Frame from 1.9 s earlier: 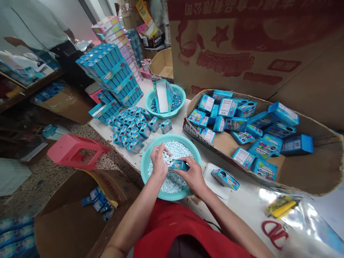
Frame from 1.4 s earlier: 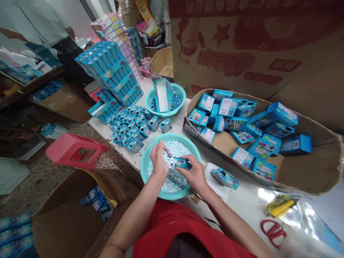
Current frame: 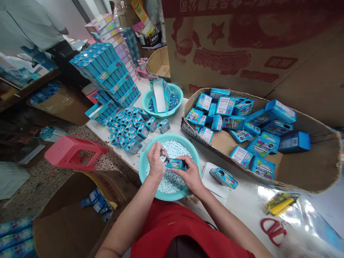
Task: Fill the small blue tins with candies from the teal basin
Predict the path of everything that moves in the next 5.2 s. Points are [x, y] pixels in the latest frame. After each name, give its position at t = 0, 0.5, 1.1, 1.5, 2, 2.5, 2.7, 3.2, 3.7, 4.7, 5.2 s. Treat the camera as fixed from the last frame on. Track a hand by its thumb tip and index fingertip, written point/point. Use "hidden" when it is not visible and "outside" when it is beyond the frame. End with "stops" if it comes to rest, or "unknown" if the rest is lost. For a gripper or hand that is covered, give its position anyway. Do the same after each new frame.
small blue candy tin: [175, 164] [175, 165] [241, 192] [255, 201] [256, 204] [256, 204] [256, 204] [256, 204] [256, 204] [252, 200] [250, 197]
small blue candy tin: [224, 178] [224, 178] [224, 178] [224, 178] [226, 176] [189, 166] [189, 166] [209, 169] [223, 177] stops
left hand: [159, 141]/[163, 151] [162, 143]/[164, 152] [166, 156]/[166, 159] [172, 168]/[175, 169] [182, 164]/[183, 164] [176, 150]/[182, 152] [177, 151]/[181, 153] [186, 159]/[185, 156] [175, 159]/[174, 159] [180, 167]/[178, 164] [218, 175]/[225, 174]
right hand: [171, 167]/[176, 160] [172, 168]/[176, 161] [243, 199]/[252, 188] [260, 207]/[272, 209] [222, 177]/[229, 173] [190, 168]/[189, 161] [192, 167]/[191, 161] [208, 173]/[213, 165] [220, 180]/[227, 175] [247, 193]/[249, 190] [253, 194]/[254, 191]

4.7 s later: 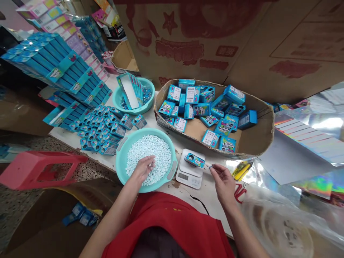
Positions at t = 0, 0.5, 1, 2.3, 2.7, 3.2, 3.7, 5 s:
small blue candy tin: [219, 174] [217, 172] [219, 171] [196, 160] [196, 160] [196, 160] [190, 157] [190, 158]
small blue candy tin: [195, 160] [195, 160] [197, 160] [114, 143] [109, 147] stops
left hand: [156, 159]/[154, 157] [188, 159]/[193, 157] [191, 153]/[194, 152] [129, 138]/[128, 139] [158, 161]/[157, 164] [139, 146]/[141, 153] [154, 146]/[160, 148] [164, 150]/[165, 150]
right hand: [211, 168]/[215, 166] [216, 168]/[218, 166] [224, 169]/[225, 168] [208, 163]/[212, 157] [210, 165]/[213, 162] [209, 164]/[210, 162] [188, 160]/[193, 155] [190, 163]/[194, 156]

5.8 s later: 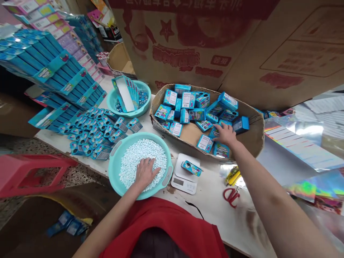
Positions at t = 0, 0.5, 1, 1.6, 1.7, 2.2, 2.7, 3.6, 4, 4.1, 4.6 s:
small blue candy tin: [191, 168] [191, 168] [190, 166] [92, 152] [97, 155] [100, 154] [100, 154] [100, 154] hidden hidden hidden
small blue candy tin: [217, 133] [220, 136] [216, 135] [215, 134] [214, 135] [199, 148] [164, 160] [146, 169] [144, 168] [144, 165] [142, 165]
left hand: [158, 167]/[154, 159] [160, 164]/[160, 157] [189, 169]/[192, 163] [94, 152]/[86, 146] [98, 156]/[92, 151] [124, 159]/[122, 154] [155, 165]/[153, 164] [128, 151]/[131, 154] [131, 148]/[132, 151] [130, 147]/[132, 151] [127, 147]/[131, 152]
right hand: [213, 136]/[215, 125] [221, 137]/[226, 131] [216, 136]/[221, 133] [215, 135]/[218, 134] [215, 134]/[220, 134] [208, 142]/[207, 140] [167, 175]/[171, 155] [145, 171]/[149, 164] [143, 171]/[145, 162] [142, 171]/[144, 162] [140, 170]/[142, 162]

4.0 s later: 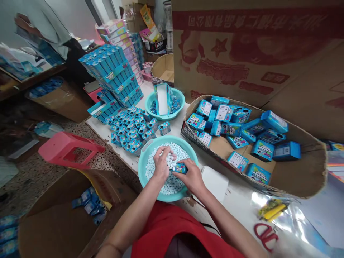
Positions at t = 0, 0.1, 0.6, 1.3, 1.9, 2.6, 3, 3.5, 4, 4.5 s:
small blue candy tin: [179, 168] [179, 166] [178, 166] [177, 167] [203, 164] [176, 170] [177, 169] [178, 167] [179, 168] [181, 170]
left hand: [170, 147]/[168, 150] [170, 146]/[168, 150] [167, 145]/[169, 151] [170, 147]/[171, 150] [187, 164]/[186, 160] [166, 152]/[165, 155] [165, 146]/[165, 151] [168, 146]/[168, 154] [169, 147]/[170, 155] [167, 146]/[166, 154]
right hand: [173, 171]/[177, 163] [173, 171]/[176, 163] [172, 170]/[175, 162] [171, 170]/[174, 162] [198, 168]/[203, 160] [173, 171]/[176, 165] [172, 172]/[175, 164] [174, 171]/[176, 164] [175, 171]/[178, 163] [177, 173]/[180, 165]

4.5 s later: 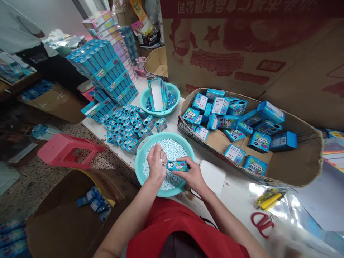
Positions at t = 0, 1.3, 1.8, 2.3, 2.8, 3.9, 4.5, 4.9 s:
small blue candy tin: [177, 166] [215, 176] stops
small blue candy tin: [271, 113] [271, 113] [268, 105] [240, 124] [211, 140] [169, 163] stops
left hand: [160, 142]/[161, 150] [175, 170]/[176, 170] [174, 167]/[175, 169] [165, 156]/[165, 158] [164, 155]/[164, 157] [157, 143]/[157, 149] [161, 142]/[161, 148] [159, 142]/[161, 146]
right hand: [172, 169]/[176, 161] [241, 121]/[248, 122] [266, 111]/[275, 105] [240, 130]/[244, 128] [209, 154]/[212, 136] [166, 167]/[169, 159] stops

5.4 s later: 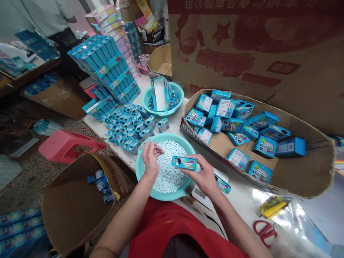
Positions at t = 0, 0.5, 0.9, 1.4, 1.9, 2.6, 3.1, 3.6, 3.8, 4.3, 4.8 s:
small blue candy tin: [184, 163] [186, 160] [178, 165] [174, 167] [173, 167] [173, 166] [181, 170] [276, 195] [271, 200] [271, 199] [264, 198]
left hand: [155, 143]/[158, 146] [181, 178]/[180, 174] [162, 151]/[163, 155] [161, 147]/[159, 151] [161, 146]/[162, 151] [162, 145]/[164, 153] [164, 151]/[163, 153] [209, 170]/[204, 173] [220, 179]/[217, 178] [215, 161]/[207, 167] [192, 160]/[188, 163]
right hand: [180, 167]/[185, 159] [183, 164]/[188, 157] [178, 169]/[179, 162] [171, 171]/[174, 163] [171, 172]/[173, 163] [171, 170]/[173, 163] [178, 176]/[183, 167] [272, 196]/[283, 193] [270, 202]/[278, 198] [270, 200]/[277, 197] [263, 199]/[269, 195]

